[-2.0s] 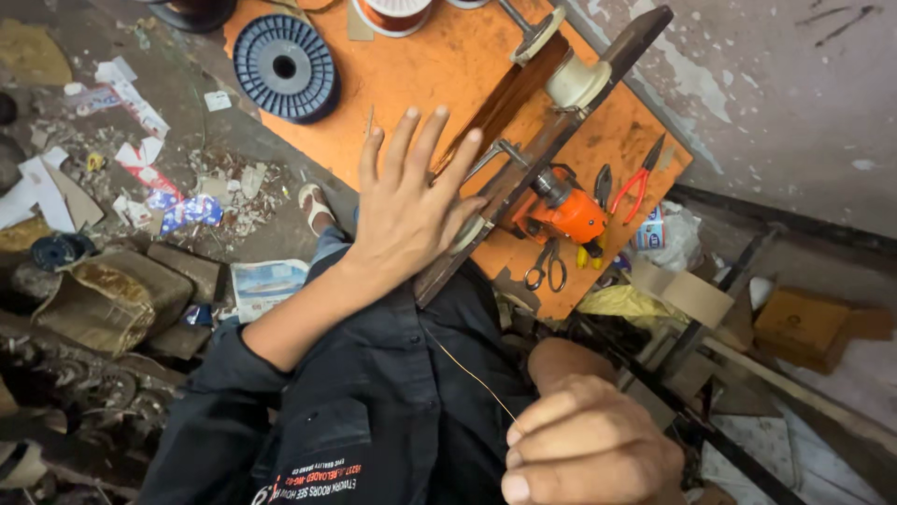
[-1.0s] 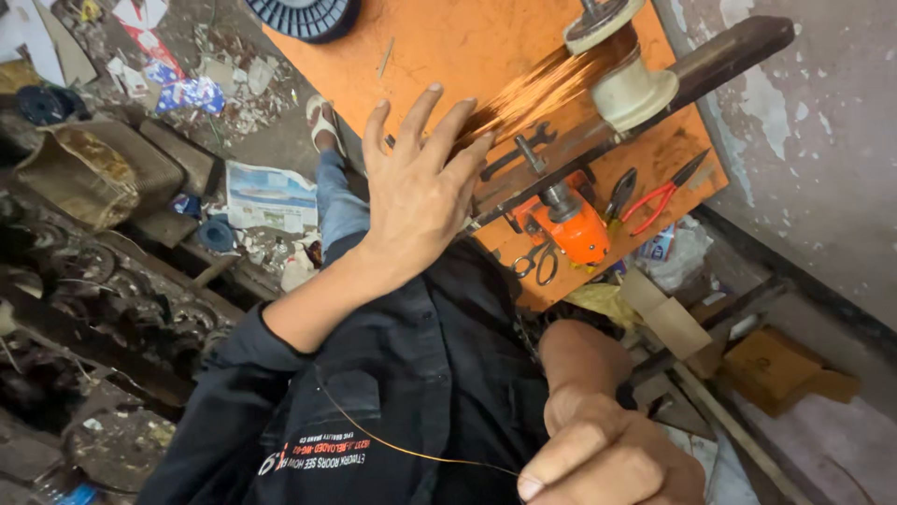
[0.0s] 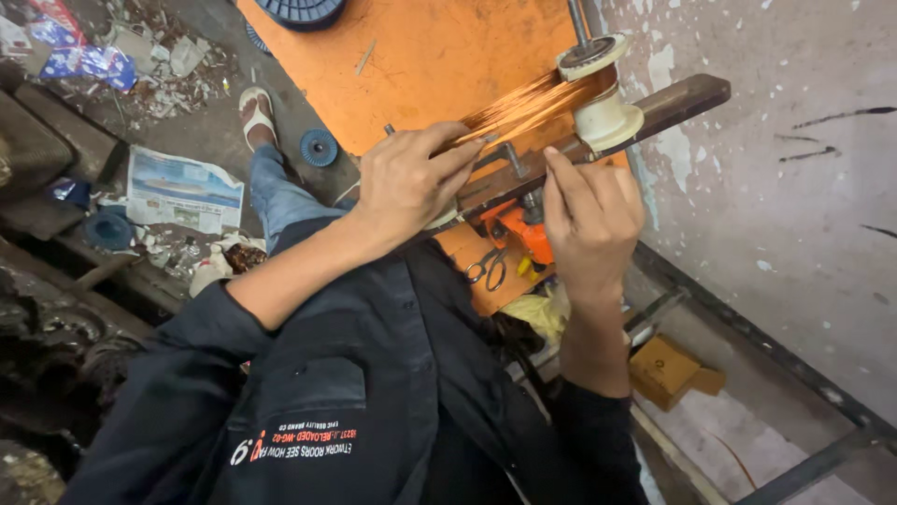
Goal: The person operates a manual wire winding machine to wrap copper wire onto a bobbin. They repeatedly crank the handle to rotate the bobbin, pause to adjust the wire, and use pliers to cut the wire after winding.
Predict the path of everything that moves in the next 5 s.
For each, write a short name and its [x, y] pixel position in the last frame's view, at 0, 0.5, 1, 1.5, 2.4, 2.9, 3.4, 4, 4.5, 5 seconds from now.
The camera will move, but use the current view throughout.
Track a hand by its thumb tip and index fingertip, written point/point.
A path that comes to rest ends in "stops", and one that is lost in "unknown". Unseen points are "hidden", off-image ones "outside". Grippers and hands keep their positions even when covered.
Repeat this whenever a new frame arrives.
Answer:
wooden winding arm with bobbins and copper coil: [540, 143] [548, 134] [546, 140] [528, 138] [525, 140] [533, 147] [527, 156] [560, 160] [545, 155] [536, 150]
thin copper wire strand: [502, 137] [484, 147] hidden hidden hidden [491, 135] [498, 149] [505, 164] hidden hidden
left hand: [469, 166]/[476, 143] [469, 171]/[474, 154] [473, 185]/[469, 174] [473, 142]/[491, 122] [485, 131]/[487, 110] [472, 153]/[478, 131] [470, 163]/[481, 142] [480, 209]/[497, 167] [495, 179]/[492, 154] [498, 177]/[498, 158]
right hand: [555, 171]/[553, 153] [514, 163]/[502, 139] [497, 168]/[489, 151] [501, 141]/[501, 117] [507, 132]/[509, 117] [511, 155]/[501, 131] [515, 166]/[498, 138] [540, 179]/[516, 158] [523, 150]/[509, 137] [523, 154]/[511, 129]

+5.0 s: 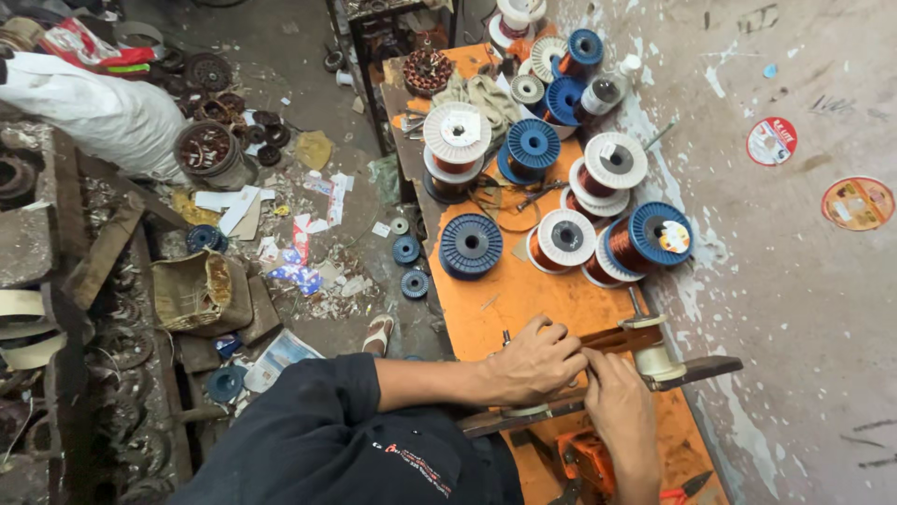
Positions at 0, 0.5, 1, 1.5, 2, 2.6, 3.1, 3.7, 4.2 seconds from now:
wooden winding arm with bobbins and copper coil: [603, 368] [603, 372] [592, 385] [586, 401] [615, 405] [607, 404] [611, 404] [604, 406] [612, 401]
left hand: [572, 376]/[576, 362] [581, 362]/[590, 356] [593, 376]/[600, 368] [586, 392]/[601, 382] [571, 397]/[591, 399] [599, 399]/[617, 389] [582, 399]/[593, 394] [590, 394]/[601, 393] [568, 397]/[585, 402]
right hand: [592, 371]/[587, 350] [595, 376]/[601, 365] [580, 380]/[590, 378] [561, 403]/[572, 402] [609, 414]/[622, 409] [589, 405]/[598, 403] [604, 404]/[613, 405] [575, 405]/[583, 406] [599, 403]/[614, 393]

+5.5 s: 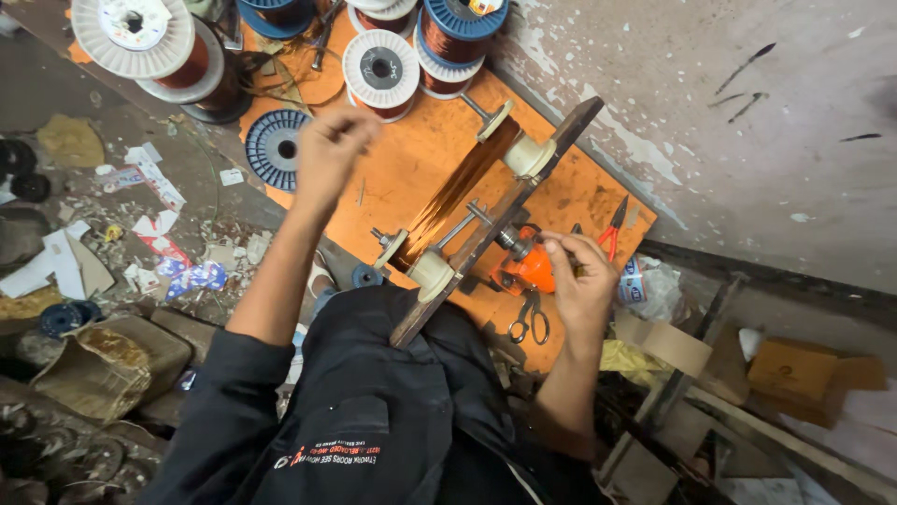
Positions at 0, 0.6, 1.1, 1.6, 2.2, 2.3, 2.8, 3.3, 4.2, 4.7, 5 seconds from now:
wooden winding arm with bobbins and copper coil: [479, 210] [479, 210] [479, 210] [470, 210] [483, 167] [447, 182] [412, 187] [366, 212] [442, 182] [406, 193] [382, 217]
orange hand-crank winder: [530, 267] [530, 267] [530, 267] [521, 289] [487, 266] [483, 264] [433, 261] [412, 287] [491, 246] [435, 266] [436, 283]
thin copper wire strand: [399, 154] [389, 153] [397, 271] [362, 291] [338, 299] [337, 297] [340, 272] [359, 252] [373, 240] [369, 238] [366, 237]
left hand: [380, 129]/[381, 120] [356, 122]/[376, 125] [384, 276]/[394, 266] [346, 304]/[351, 292] [327, 309]/[333, 307] [327, 302]/[332, 300] [327, 277]/[333, 275] [351, 255]/[358, 257] [366, 242]/[371, 247] [359, 239]/[366, 244] [352, 242]/[360, 244]
right hand: [548, 240]/[548, 231] [597, 270]/[597, 262] [545, 308]/[565, 278] [523, 295]/[540, 286] [507, 284]/[522, 290] [501, 285]/[518, 291] [474, 300]/[493, 309] [551, 289]/[545, 307] [553, 224]/[557, 237] [516, 298]/[520, 320] [565, 253]/[561, 278]

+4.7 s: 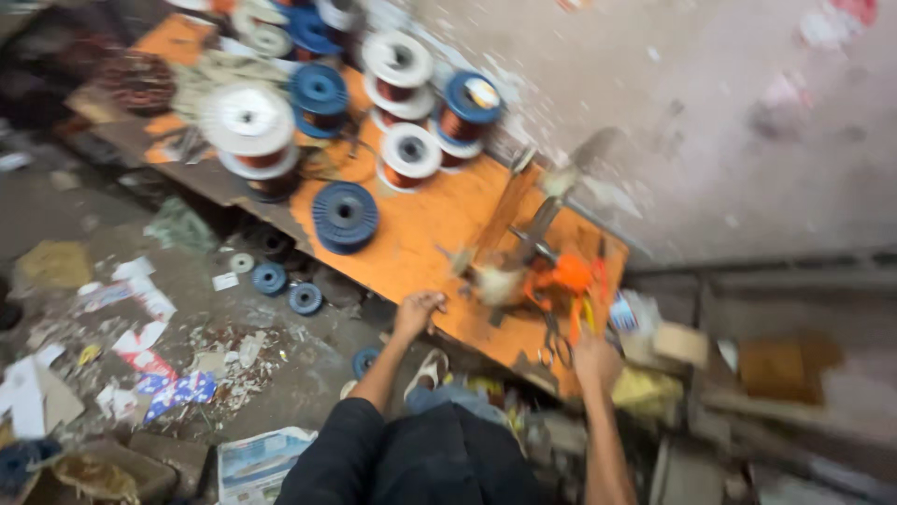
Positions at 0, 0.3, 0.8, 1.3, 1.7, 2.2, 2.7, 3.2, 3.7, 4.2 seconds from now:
wooden winding arm with bobbins and copper coil: [526, 231] [513, 249] [516, 237] [540, 215] [540, 239] [540, 222] [534, 230] [502, 212] [501, 232] [508, 223]
orange hand-crank winder: [568, 278] [582, 281] [575, 271] [584, 265] [598, 284] [579, 279] [584, 290] [556, 252] [562, 268] [560, 268]
thin copper wire strand: [448, 293] [447, 292] [445, 290] [458, 289] [468, 288] [463, 284] [449, 279] [434, 273] [436, 289] [438, 285]
left hand: [442, 294]/[446, 298] [439, 297]/[442, 299] [439, 296]/[442, 298] [455, 280]/[457, 282] [460, 290]/[463, 294] [457, 285]/[460, 287] [451, 300]/[454, 302] [434, 278]/[436, 280] [432, 296]/[435, 297] [435, 290]/[437, 291]
right hand: [588, 324]/[591, 347] [626, 276]/[623, 299] [518, 235]/[526, 255] [607, 307]/[606, 329] [690, 256]/[669, 278] [579, 298]/[583, 305] [662, 272]/[654, 298] [552, 256]/[562, 280] [589, 229]/[589, 250] [557, 289]/[564, 308]

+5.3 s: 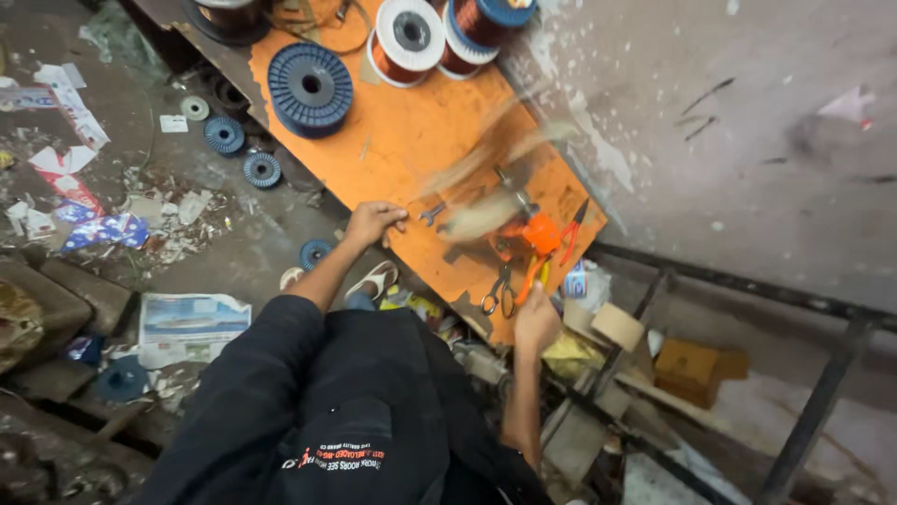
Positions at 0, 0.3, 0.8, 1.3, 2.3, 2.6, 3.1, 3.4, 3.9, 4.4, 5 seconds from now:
wooden winding arm with bobbins and copper coil: [491, 175] [497, 179] [487, 188] [491, 188] [502, 173] [495, 174] [506, 167] [478, 167] [494, 148] [491, 160] [486, 171]
orange hand-crank winder: [538, 236] [540, 248] [529, 243] [539, 251] [531, 239] [538, 239] [536, 234] [531, 221] [533, 216] [535, 228] [537, 223]
left hand: [404, 214]/[406, 217] [403, 214]/[405, 217] [399, 214]/[401, 217] [402, 216]/[403, 220] [401, 212]/[402, 217] [402, 212]/[403, 216] [406, 208]/[407, 214] [391, 200]/[392, 204] [398, 203]/[399, 208] stops
right hand: [541, 285]/[534, 295] [636, 253]/[612, 262] [520, 279]/[521, 281] [609, 237]/[599, 236] [536, 243]/[546, 238] [576, 289]/[573, 286] [553, 249]/[549, 249] [567, 268]/[561, 263] [541, 228]/[542, 228] [634, 230]/[630, 228] [559, 275]/[555, 272]

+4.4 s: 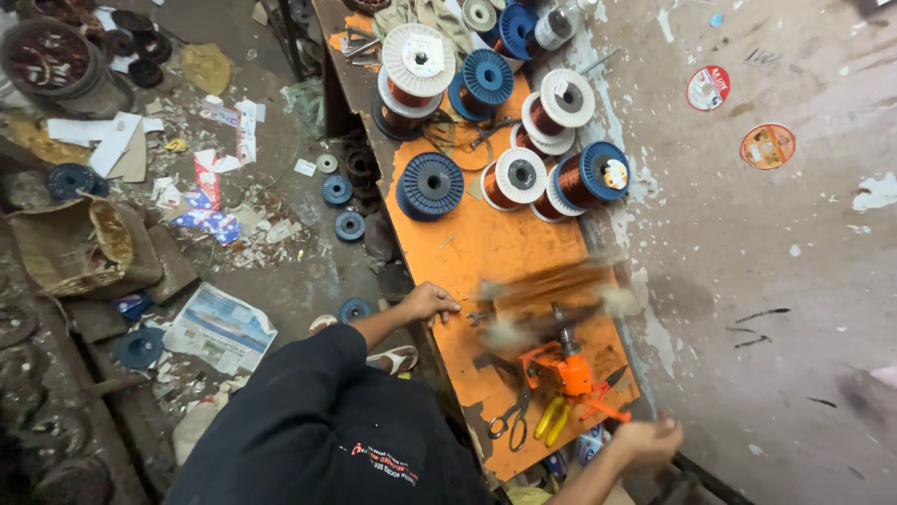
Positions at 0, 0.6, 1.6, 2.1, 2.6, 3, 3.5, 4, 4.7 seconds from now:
wooden winding arm with bobbins and copper coil: [554, 302] [545, 309] [556, 296] [546, 301] [545, 300] [566, 304] [561, 307] [563, 317] [565, 327]
orange hand-crank winder: [573, 376] [576, 372] [581, 365] [581, 368] [583, 369] [581, 373] [570, 381] [562, 390] [558, 386]
right hand: [669, 416]/[664, 413] [583, 431]/[579, 428] [613, 421]/[608, 419] [606, 372]/[602, 370] [556, 417]/[553, 418] [626, 420]/[625, 430] [630, 387]/[621, 401] [595, 380]/[582, 400] [569, 378]/[569, 368]

